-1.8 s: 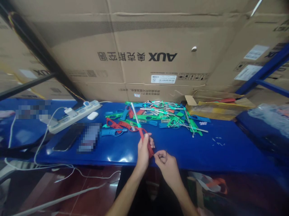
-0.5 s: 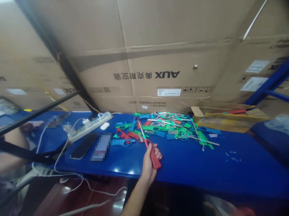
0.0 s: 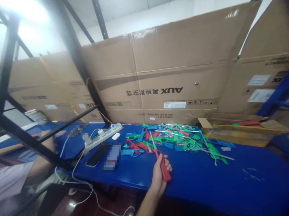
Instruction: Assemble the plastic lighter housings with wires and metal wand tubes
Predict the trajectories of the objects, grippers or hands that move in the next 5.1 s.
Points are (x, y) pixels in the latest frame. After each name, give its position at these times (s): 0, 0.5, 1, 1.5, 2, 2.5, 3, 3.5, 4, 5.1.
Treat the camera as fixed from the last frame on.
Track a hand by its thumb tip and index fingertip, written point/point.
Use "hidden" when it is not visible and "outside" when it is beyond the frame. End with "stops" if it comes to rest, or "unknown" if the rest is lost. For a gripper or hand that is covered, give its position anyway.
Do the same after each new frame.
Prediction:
small screwdriver: hidden hidden (190, 162) (186, 167) (183, 175) (185, 175) (186, 173) (186, 175) (184, 176) (177, 170)
left hand: (162, 155)/(166, 159) (160, 155)/(164, 159) (158, 158)/(164, 160) (158, 154)/(165, 156) (158, 155)/(164, 160) (160, 154)/(166, 158) (161, 154)/(166, 157) (161, 154)/(168, 160) (162, 155)/(168, 165) (157, 154)/(164, 157)

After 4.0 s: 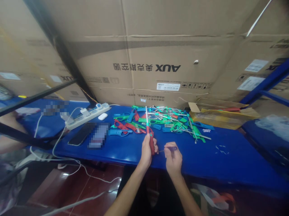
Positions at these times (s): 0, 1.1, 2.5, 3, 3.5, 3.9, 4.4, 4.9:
small screwdriver: (168, 150) (162, 146) (161, 149) (161, 149) (161, 149) (163, 148) (161, 146) (161, 149)
left hand: (150, 133)/(154, 142) (145, 132)/(152, 135) (145, 132)/(151, 136) stops
right hand: (165, 148)/(164, 147) (162, 147)/(163, 137) (167, 148)/(164, 138) (163, 148)/(162, 140) (165, 150)/(167, 144) (165, 150)/(167, 144) (164, 148)/(161, 139) (160, 153)/(156, 148)

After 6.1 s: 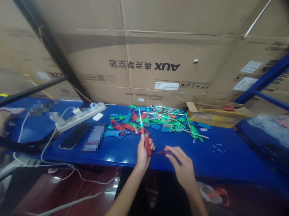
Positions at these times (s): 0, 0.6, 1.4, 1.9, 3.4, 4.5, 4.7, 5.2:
red wand lighter: (144, 133) (144, 133) (146, 131) (150, 131) (146, 131) (172, 140) stops
small screwdriver: (163, 153) (165, 155) (160, 162) (164, 162) (164, 144) (161, 140) stops
left hand: (145, 133)/(150, 136) (144, 133)/(150, 137) (148, 133)/(151, 138) (152, 135)/(154, 141) (147, 137)/(151, 136) (166, 147)/(171, 148) (166, 147)/(170, 147) (166, 146)/(168, 144)
right hand: (168, 154)/(165, 149) (166, 156)/(167, 155) (164, 163)/(166, 172) (168, 162)/(165, 167) (165, 144)/(163, 141) (174, 143)/(176, 142) (176, 144)/(178, 137) (177, 143)/(180, 138)

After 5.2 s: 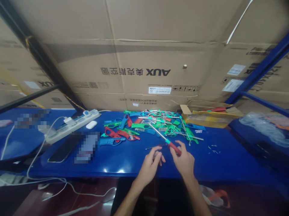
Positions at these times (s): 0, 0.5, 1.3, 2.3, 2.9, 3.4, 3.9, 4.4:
red wand lighter: (170, 144) (168, 145) (164, 147) (165, 147) (212, 101) (209, 106) (206, 110) (206, 110)
left hand: (161, 152)/(163, 149) (161, 153)/(164, 151) (162, 153)/(165, 153) (162, 153)/(165, 153) (161, 153)/(165, 153) (161, 153)/(165, 154) (159, 150)/(163, 151) (140, 116)/(140, 117)
right hand: (173, 147)/(175, 142) (171, 148)/(173, 143) (169, 151)/(167, 148) (170, 149)/(168, 147) (219, 101)/(215, 102) unknown

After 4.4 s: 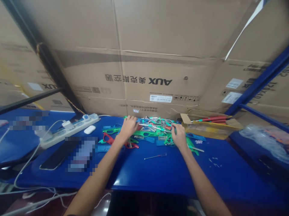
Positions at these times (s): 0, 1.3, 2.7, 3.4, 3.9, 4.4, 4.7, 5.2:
left hand: (140, 122)/(140, 124) (155, 141)/(157, 137) (145, 125)/(146, 125) (144, 129)/(151, 123) (151, 135)/(156, 129) (153, 138)/(158, 133) (154, 139)/(157, 134) (150, 136)/(158, 132)
right hand: (174, 126)/(171, 124) (155, 137)/(154, 132) (172, 128)/(170, 124) (167, 129)/(167, 124) (166, 131)/(165, 126) (160, 135)/(158, 134) (160, 137)/(159, 136) (160, 137)/(160, 128)

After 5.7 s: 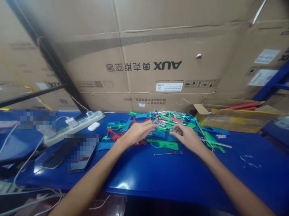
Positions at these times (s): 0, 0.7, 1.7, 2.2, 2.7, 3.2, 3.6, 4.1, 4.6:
green lighter housing half with wires: (163, 144) (163, 144) (162, 145) (162, 144) (160, 144) (170, 146) (173, 147) (174, 153) (174, 152)
left hand: (154, 129)/(158, 127) (152, 130)/(156, 127) (153, 142)/(155, 143) (154, 142)/(153, 143) (152, 141)/(151, 141) (161, 143)/(160, 143) (164, 146)/(163, 146) (165, 151)/(163, 151) (166, 151)/(164, 149)
right hand: (170, 133)/(171, 130) (166, 133)/(166, 132) (170, 147)/(172, 149) (170, 147)/(172, 149) (168, 147)/(169, 148) (177, 148)/(181, 150) (182, 149)/(183, 151) (185, 155)/(183, 155) (186, 156)/(184, 156)

